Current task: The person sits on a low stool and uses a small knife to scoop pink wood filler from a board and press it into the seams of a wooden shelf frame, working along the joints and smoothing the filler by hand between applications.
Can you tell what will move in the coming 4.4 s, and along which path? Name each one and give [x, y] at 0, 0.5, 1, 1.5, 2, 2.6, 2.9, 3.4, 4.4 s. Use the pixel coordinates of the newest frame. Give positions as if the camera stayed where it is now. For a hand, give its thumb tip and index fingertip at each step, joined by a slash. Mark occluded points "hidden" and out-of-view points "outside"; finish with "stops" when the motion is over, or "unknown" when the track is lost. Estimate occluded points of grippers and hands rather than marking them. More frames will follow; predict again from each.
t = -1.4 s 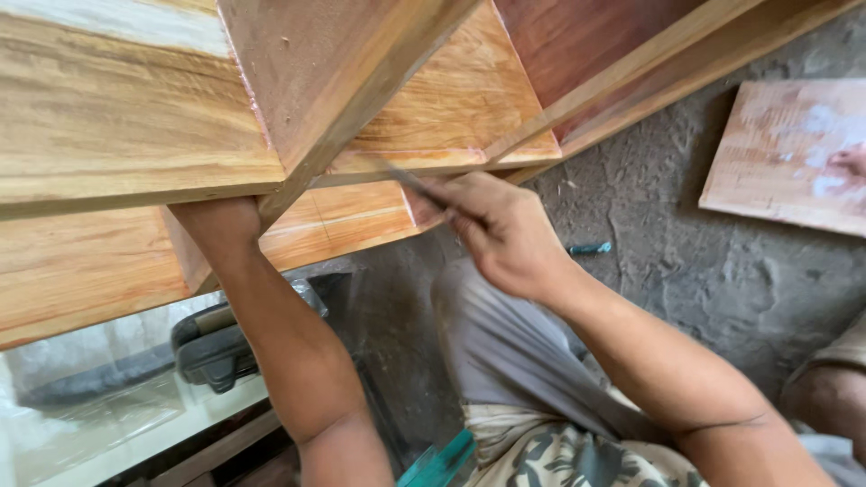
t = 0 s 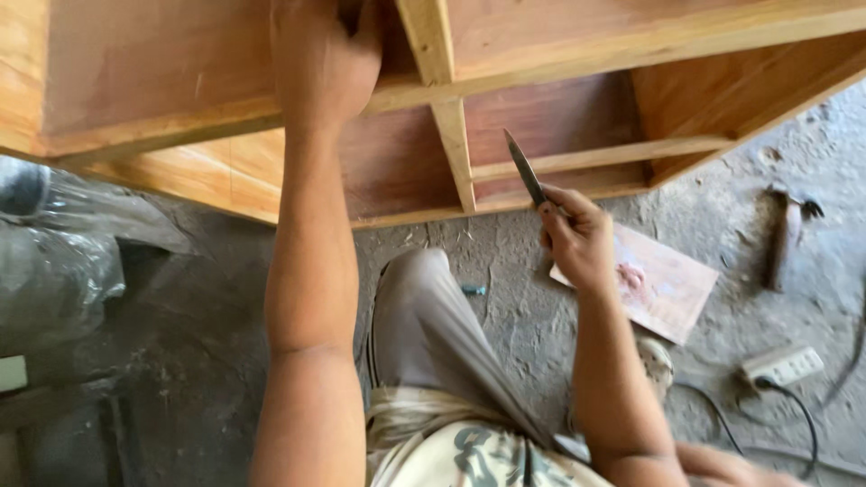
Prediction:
small knife with dark handle: [533, 187] [599, 204] [688, 270] [692, 334] [676, 338] [865, 394] [784, 381] [684, 278] hidden
right hand: [545, 206]/[538, 193] [617, 220]/[612, 200] [705, 285]/[702, 267] [700, 342]/[699, 330] [681, 346]/[679, 334] [850, 387]/[855, 377] [778, 383]/[778, 383] [670, 293]/[670, 292] unknown

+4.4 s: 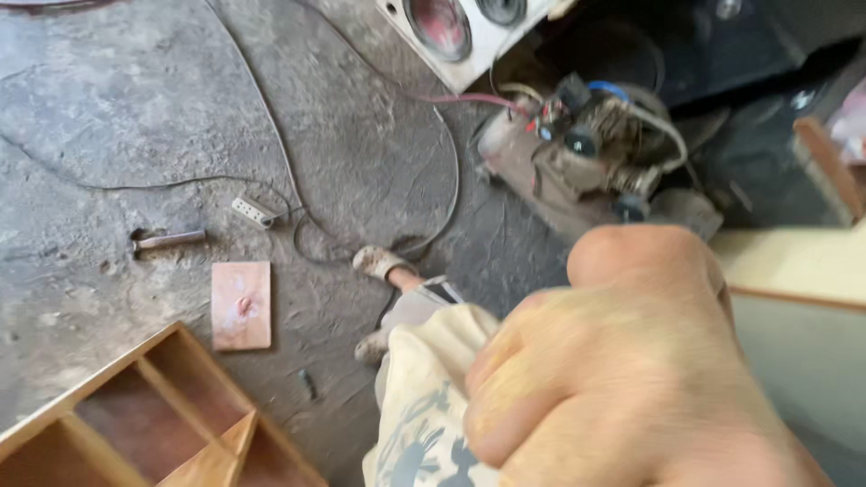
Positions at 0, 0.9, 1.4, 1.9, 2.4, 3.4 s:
small knife with dark handle: hidden [247, 349] [200, 396] [230, 433] hidden hidden
right hand: outside/[627, 463] [245, 353]/[258, 353] [209, 390]/[211, 378] [239, 429]/[229, 417] [363, 484]/[357, 472] [357, 374]/[355, 372]

